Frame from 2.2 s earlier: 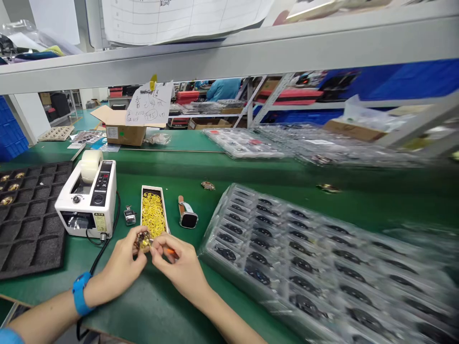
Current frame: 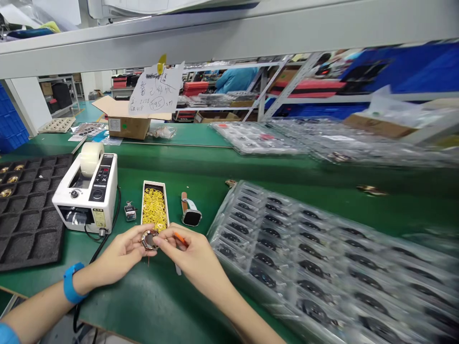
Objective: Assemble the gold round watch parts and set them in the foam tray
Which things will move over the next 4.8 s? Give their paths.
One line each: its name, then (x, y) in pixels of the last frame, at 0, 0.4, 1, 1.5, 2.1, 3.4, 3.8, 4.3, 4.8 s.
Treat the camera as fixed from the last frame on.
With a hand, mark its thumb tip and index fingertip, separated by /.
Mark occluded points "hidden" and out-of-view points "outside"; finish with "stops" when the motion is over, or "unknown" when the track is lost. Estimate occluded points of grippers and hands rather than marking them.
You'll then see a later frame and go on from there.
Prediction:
orange plastic stick: (179, 239) (172, 240) (166, 242) (163, 245) (178, 255) (182, 254) (169, 269) (172, 259) (172, 256)
gold round watch case: (149, 240) (149, 239) (145, 236) (145, 238) (144, 245) (141, 247) (139, 247) (142, 246) (143, 238)
left hand: (151, 246)/(158, 225) (155, 245)/(158, 228) (153, 233)/(149, 227) (144, 240)/(148, 248) (154, 242)/(149, 234) (149, 240)/(138, 238) (150, 252)/(143, 249) (154, 246)/(146, 253) (132, 247)/(134, 231)
right hand: (155, 236)/(155, 247) (156, 235)/(154, 243) (152, 236)/(154, 239) (152, 237)/(150, 242) (154, 240)/(147, 237) (159, 239)/(154, 240) (151, 250)/(150, 263) (152, 242)/(162, 267) (149, 236)/(153, 253)

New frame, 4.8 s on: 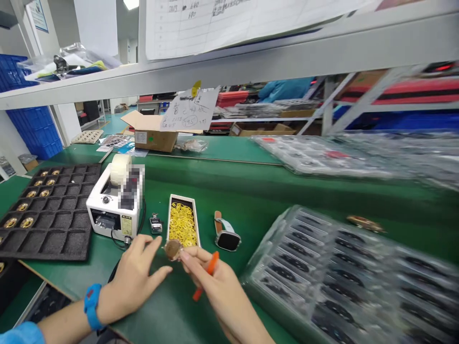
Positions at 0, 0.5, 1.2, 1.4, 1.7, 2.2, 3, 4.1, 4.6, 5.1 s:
orange plastic stick: (207, 275) (227, 273) (216, 270) (213, 271) (213, 271) (212, 268) (201, 229) (186, 183) (231, 183) (240, 230)
gold round watch case: (174, 250) (189, 249) (201, 260) (198, 261) (196, 259) (191, 257) (169, 226) hidden (202, 182) (224, 186)
left hand: (160, 259)/(161, 243) (112, 216)/(113, 224) (185, 260)/(180, 270) (184, 259)/(180, 269) (184, 259)/(179, 268) (174, 251)/(164, 259) (91, 240)/(102, 239) unknown
right hand: (181, 250)/(184, 269) (193, 253)/(191, 265) (203, 259)/(199, 270) (202, 259)/(198, 271) (201, 258)/(196, 270) (199, 258)/(199, 272) (184, 224)/(185, 235) (181, 189)/(184, 187) (201, 183)/(206, 179) (238, 206)/(222, 225)

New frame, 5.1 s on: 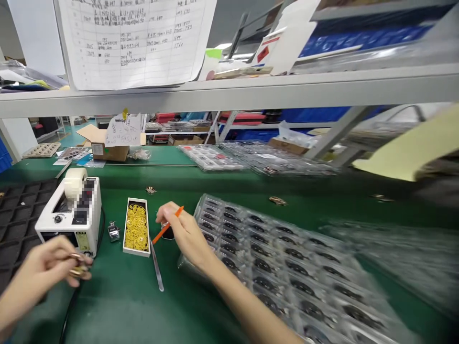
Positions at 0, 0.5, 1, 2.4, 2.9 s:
orange plastic stick: (168, 225) (162, 257) (146, 286) (177, 269) (144, 260)
gold round watch case: hidden (122, 245) (120, 243) (119, 257) (127, 258)
right hand: (164, 206)/(158, 223) (152, 252)/(149, 257) (148, 290)/(131, 283) (164, 261)/(149, 260) (136, 253)/(131, 255)

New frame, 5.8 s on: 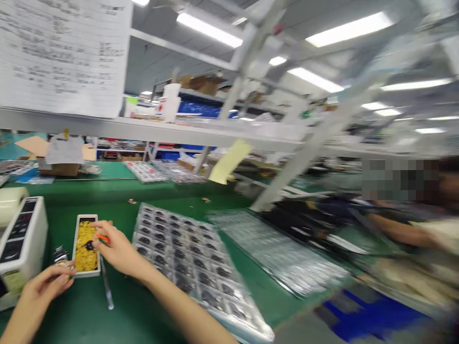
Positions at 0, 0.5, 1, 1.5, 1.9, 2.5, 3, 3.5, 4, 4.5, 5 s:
orange plastic stick: (103, 238) (88, 273) (85, 284) (92, 267) (113, 245) (96, 285) (102, 263) (99, 266) (89, 274) (84, 279) (99, 279)
gold round watch case: (66, 267) (67, 278) (64, 272) (65, 275) (62, 275) (63, 274) (71, 275) (73, 276) (67, 277) (66, 281) (69, 288)
dark round watch cover: (90, 246) (72, 283) (76, 284) (78, 285) (72, 282) (69, 276) (74, 272) (74, 274) hidden hidden hidden
left hand: (66, 275)/(70, 278) (74, 281)/(71, 295) (71, 280)/(76, 290) (72, 284)/(74, 296) (74, 276)/(72, 291) (71, 274)/(75, 283) (73, 283)/(77, 254) (75, 286)/(79, 259) (74, 278)/(75, 265) (74, 279)/(75, 289) (75, 274)/(69, 284)
right hand: (94, 242)/(89, 229) (76, 275)/(69, 267) (76, 278)/(68, 284) (87, 265)/(82, 270) (101, 244)/(92, 241) (78, 282)/(69, 279) (79, 266)/(81, 276) (77, 267)/(78, 280) (77, 271)/(76, 281) (76, 272)/(75, 279) (80, 277)/(70, 276)

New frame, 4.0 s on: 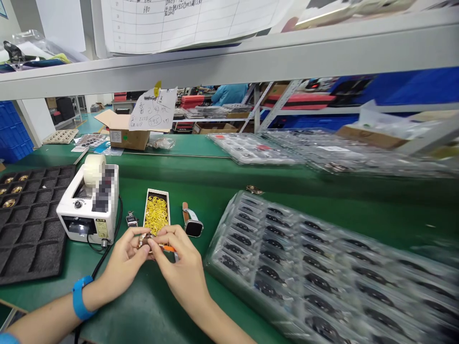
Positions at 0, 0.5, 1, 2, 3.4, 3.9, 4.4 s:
orange plastic stick: (167, 247) (162, 250) (181, 258) (179, 263) (171, 259) (189, 269) (190, 254)
gold round watch case: (144, 241) (143, 244) (147, 251) (143, 251) (142, 250) (156, 242) (155, 244)
left hand: (154, 246)/(152, 234) (151, 245)/(150, 254) (155, 242)/(146, 247) (148, 251)/(153, 243) (149, 246)/(144, 255) (107, 248)/(111, 246) (97, 223)/(99, 234)
right hand: (154, 240)/(153, 248) (154, 241)/(152, 246) (158, 247)/(148, 242) (153, 251)/(149, 249) (153, 243)/(162, 266) (154, 253)/(161, 265) (165, 249)/(163, 259)

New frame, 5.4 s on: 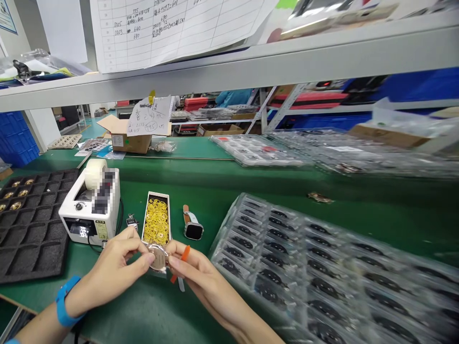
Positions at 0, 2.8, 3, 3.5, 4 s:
orange plastic stick: (181, 262) (193, 261) (176, 239) (179, 278) (178, 277)
gold round watch case: (158, 258) (182, 195) stops
gold round watch case: hidden (108, 231) (127, 236) (134, 244) (135, 245)
left hand: (152, 253)/(152, 269) (114, 232)/(114, 215) (131, 234)/(129, 219) (136, 236)/(141, 227) (146, 247)/(144, 230)
right hand: (167, 255)/(169, 267) (184, 230)/(155, 249) (179, 232)/(164, 243) (168, 274)/(153, 274) (170, 269)/(157, 261)

